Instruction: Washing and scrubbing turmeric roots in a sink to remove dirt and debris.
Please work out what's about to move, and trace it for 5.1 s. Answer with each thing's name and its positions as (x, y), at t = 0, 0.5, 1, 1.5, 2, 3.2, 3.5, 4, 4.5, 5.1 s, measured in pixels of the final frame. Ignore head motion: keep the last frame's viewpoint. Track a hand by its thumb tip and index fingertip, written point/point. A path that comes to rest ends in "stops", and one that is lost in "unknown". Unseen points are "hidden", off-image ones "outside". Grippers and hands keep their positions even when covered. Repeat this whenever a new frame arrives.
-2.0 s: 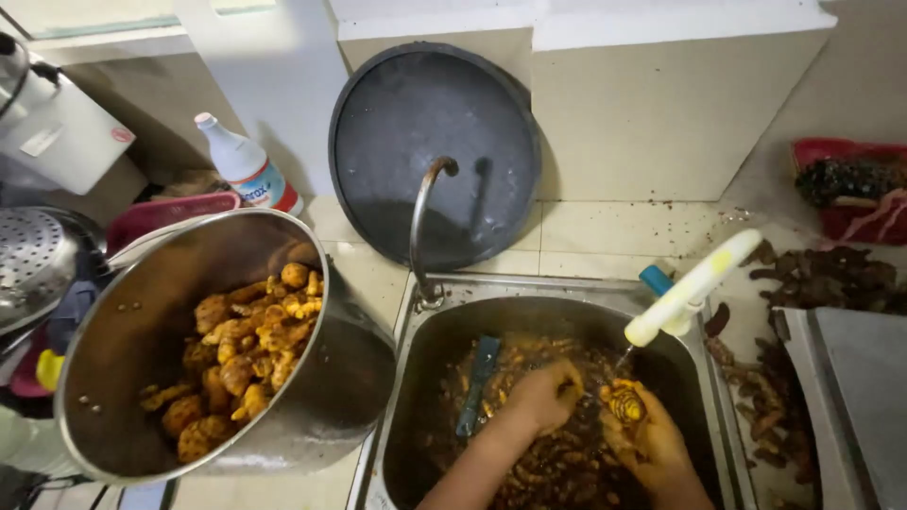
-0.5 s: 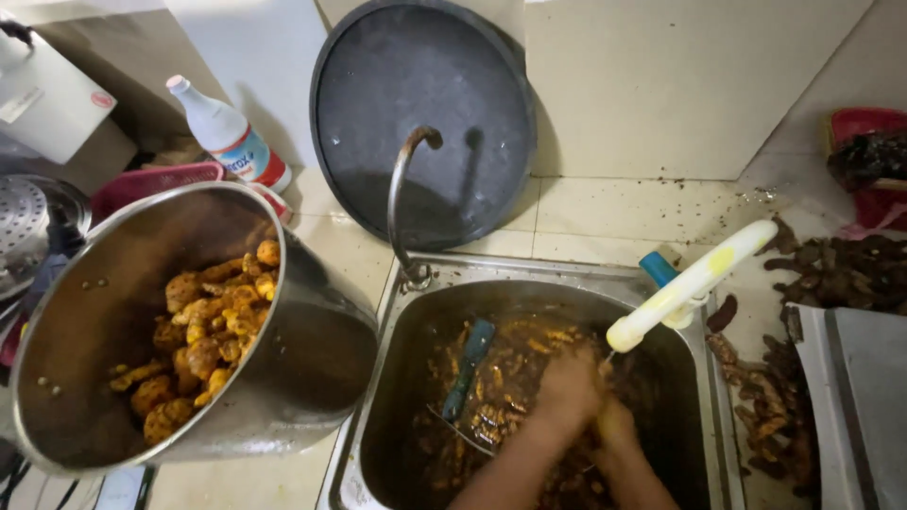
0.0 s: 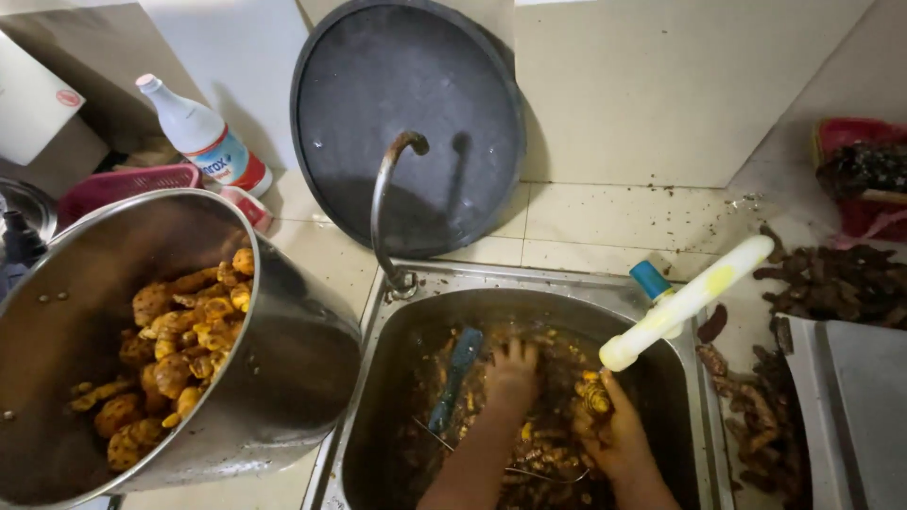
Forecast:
steel wool scrubber: (536, 366) (541, 368) (546, 371) (551, 374) hidden (582, 384) (622, 367) (606, 378) (527, 373) (583, 367)
left hand: (526, 389)/(530, 347) (598, 392)/(585, 382) (600, 376)/(580, 370) (555, 388)/(530, 360) (596, 383)/(579, 368) (601, 389)/(586, 384) (632, 365)/(612, 353) (620, 374)/(592, 346) (503, 405)/(516, 359) (586, 386)/(570, 362)
right hand: (603, 370)/(590, 388) (603, 377)/(579, 382) (593, 377)/(572, 382) (608, 366)/(589, 381) (605, 393)/(585, 401) (601, 374)/(579, 384) (602, 387)/(586, 390) (582, 384)/(577, 380) (601, 367)/(590, 369) (567, 422)/(574, 385)

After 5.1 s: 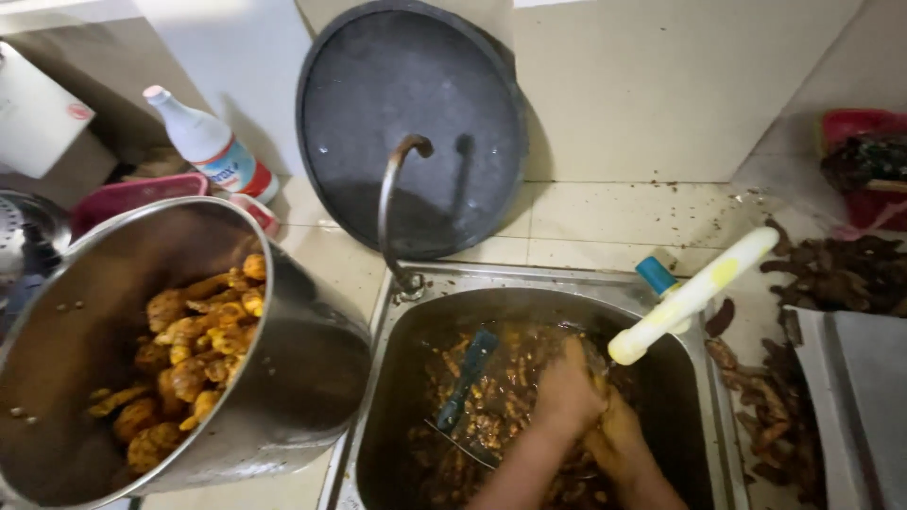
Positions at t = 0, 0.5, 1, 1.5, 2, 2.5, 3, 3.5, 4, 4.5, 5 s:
knobby yellow turmeric root: hidden hidden (607, 392) hidden hidden hidden (611, 387) (589, 396) (567, 399) stops
steel wool scrubber: (594, 363) (602, 382) (538, 366) (596, 357) (613, 374) (608, 375) (536, 365) (554, 379) hidden hidden hidden
left hand: (598, 381)/(581, 358) (608, 390)/(588, 367) (517, 397)/(525, 359) (603, 387)/(580, 345) (616, 386)/(602, 375) (616, 389)/(592, 366) (517, 391)/(526, 363) (533, 389)/(535, 352) (566, 423)/(560, 380) (548, 423)/(541, 390) (548, 419)/(543, 384)
right hand: (579, 418)/(585, 381) (578, 424)/(597, 372) (621, 365)/(600, 373) (592, 377)/(588, 365) (599, 389)/(597, 376) (616, 373)/(600, 380) (632, 357)/(609, 372) (615, 364)/(584, 376) (581, 385)/(574, 368) (563, 404)/(567, 373) (565, 411)/(552, 379)

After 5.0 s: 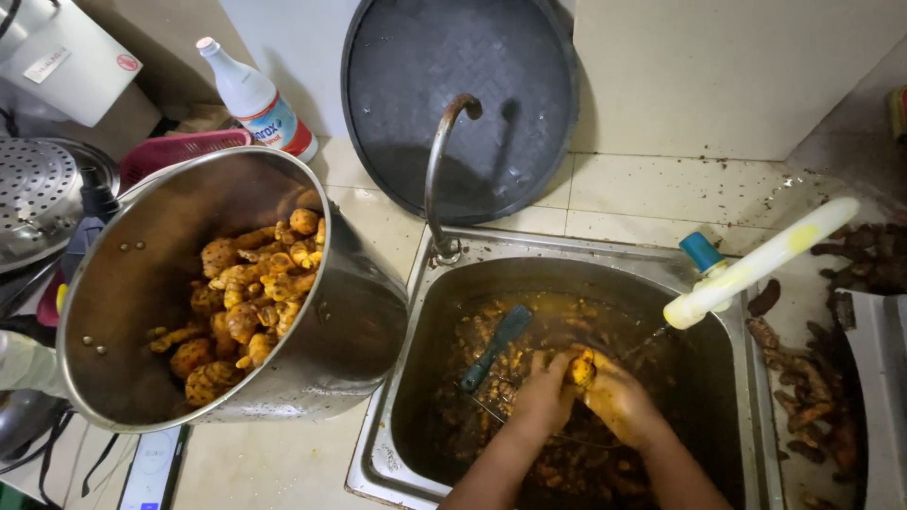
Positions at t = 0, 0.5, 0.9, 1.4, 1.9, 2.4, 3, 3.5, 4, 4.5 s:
knobby yellow turmeric root: (584, 370) (578, 367) (592, 355) (605, 359) (603, 357) (605, 356) (647, 350) (624, 351) (628, 353) (608, 359)
teal scrub brush: (495, 346) (495, 346) (495, 346) (495, 346) (495, 346) (495, 346) (495, 346) (495, 346) (495, 346) (526, 341)
left hand: (572, 389)/(568, 356) (561, 356)/(558, 362) (562, 373)/(555, 368) (559, 374)/(554, 373) (557, 400)/(560, 392) (625, 461)/(620, 442) (593, 380)/(584, 371) (597, 367)/(606, 351) (561, 371)/(566, 333) (518, 375)/(506, 325)
right hand: (588, 384)/(576, 352) (590, 356)/(570, 356) (614, 344)/(591, 339) (616, 347)/(615, 345) (627, 344)/(605, 341) (636, 335)/(600, 338) (681, 332)/(652, 335) (649, 339)/(619, 333) (629, 346)/(631, 335) (610, 346)/(609, 338)

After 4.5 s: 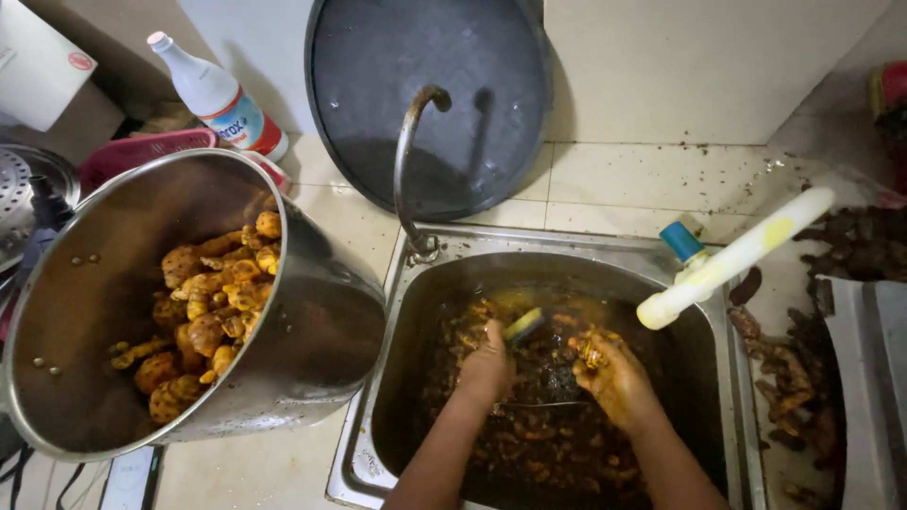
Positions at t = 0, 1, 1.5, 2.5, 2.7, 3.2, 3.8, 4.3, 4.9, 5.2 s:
knobby yellow turmeric root: (592, 353) (620, 346) (613, 358) (608, 353) (609, 353) (601, 346) (606, 369) (593, 359) (489, 385) (461, 435)
teal scrub brush: (510, 337) (580, 345) (585, 362) (471, 356) stops
steel wool scrubber: (558, 380) hidden hidden hidden hidden hidden hidden (538, 364) (528, 366) (528, 366)
left hand: (505, 371)/(492, 321) (572, 377)/(581, 327) (583, 390)/(578, 332) (594, 403)/(582, 364) (562, 395)/(574, 360) (563, 412)/(564, 406) (614, 365)/(594, 346) (546, 361)/(538, 342) (492, 401)/(487, 383) (427, 454)/(430, 424)
right hand: (595, 339)/(593, 331) (597, 352)/(612, 335) (596, 353)/(596, 329) (624, 339)/(597, 339) (630, 326)/(595, 353) (620, 327)/(596, 332) (589, 350)/(575, 352) (607, 338)/(586, 346) (561, 391)/(539, 371) (556, 390)/(547, 361)

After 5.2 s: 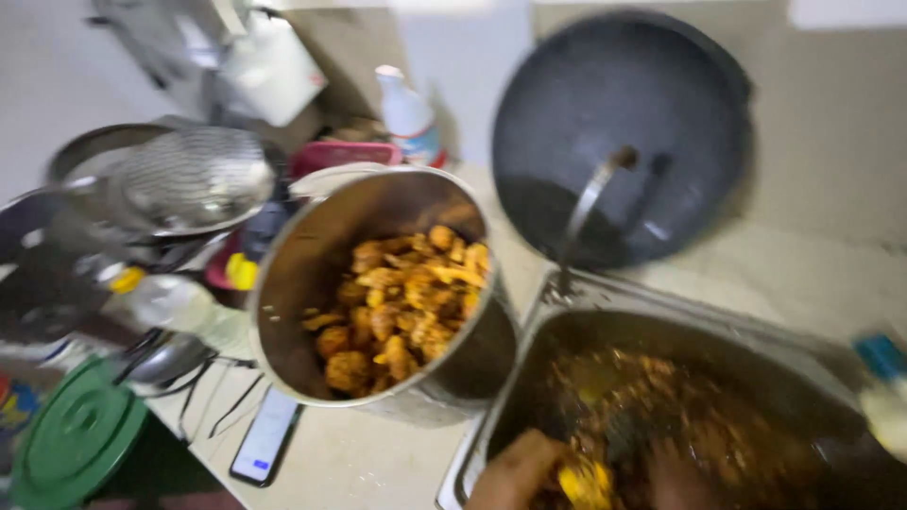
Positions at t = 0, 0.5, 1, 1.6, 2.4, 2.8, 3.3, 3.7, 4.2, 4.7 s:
knobby yellow turmeric root: (584, 482) (408, 346) stops
brown turmeric root: hidden hidden hidden hidden (682, 438) (733, 445) (726, 445) (721, 445) (723, 450) (713, 454)
teal scrub brush: (590, 392) (590, 392) (590, 392) (590, 392) (590, 392) (594, 392) (756, 459) (667, 423) (611, 398) (611, 398)
left hand: (580, 489)/(578, 461) (392, 356)/(353, 295) (577, 426)/(569, 423) (554, 430)/(550, 433) (578, 408)/(582, 386) (556, 422)/(563, 412) (723, 488)/(736, 448) (645, 448)/(650, 412) (620, 424)/(632, 408) (635, 474)/(633, 431)
right hand: (650, 469)/(644, 435) (652, 459)/(658, 433) (640, 472)/(643, 472) (668, 487)/(657, 481) (691, 423)/(670, 420) (754, 426)/(729, 423) (725, 443)/(704, 431) (737, 428)/(723, 426) (735, 425)/(725, 433) (738, 426)/(704, 432)

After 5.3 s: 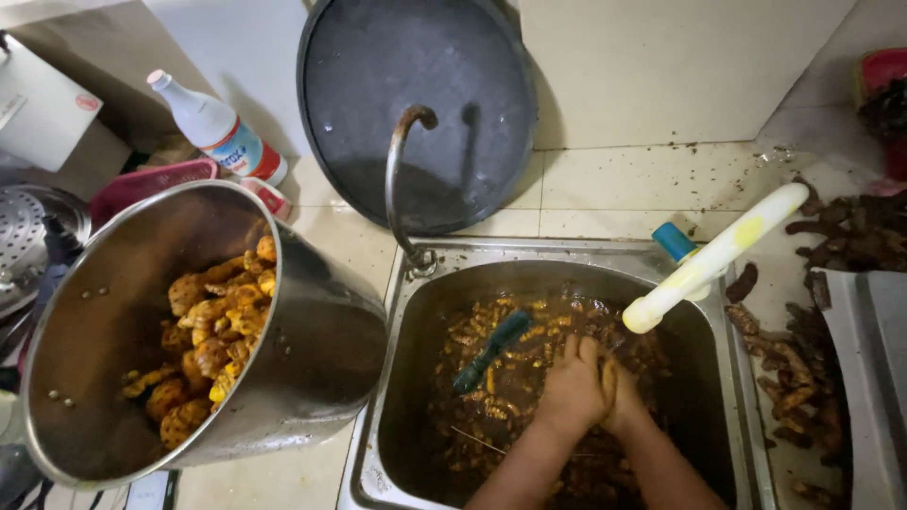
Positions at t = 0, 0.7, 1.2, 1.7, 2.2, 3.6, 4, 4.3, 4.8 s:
brown turmeric root: (599, 360) (603, 354) hidden hidden hidden (627, 345) hidden hidden hidden
steel wool scrubber: (536, 367) (543, 365) (602, 346) (600, 341) hidden (549, 345) (595, 346) (618, 326) hidden
left hand: (611, 365)/(595, 356) (542, 389)/(531, 359) (614, 349)/(591, 330) (613, 341)/(598, 322) (609, 342)/(594, 313) (538, 359)/(546, 337) (621, 353)/(599, 325) (618, 322)/(611, 317) (621, 317)/(610, 311)
right hand: (599, 345)/(585, 350) (615, 323)/(596, 367) (609, 347)/(602, 334) (607, 332)/(591, 335) (617, 351)/(603, 359) (643, 319)/(618, 324) (596, 362)/(603, 345) (612, 323)/(605, 319) (631, 330)/(620, 332)

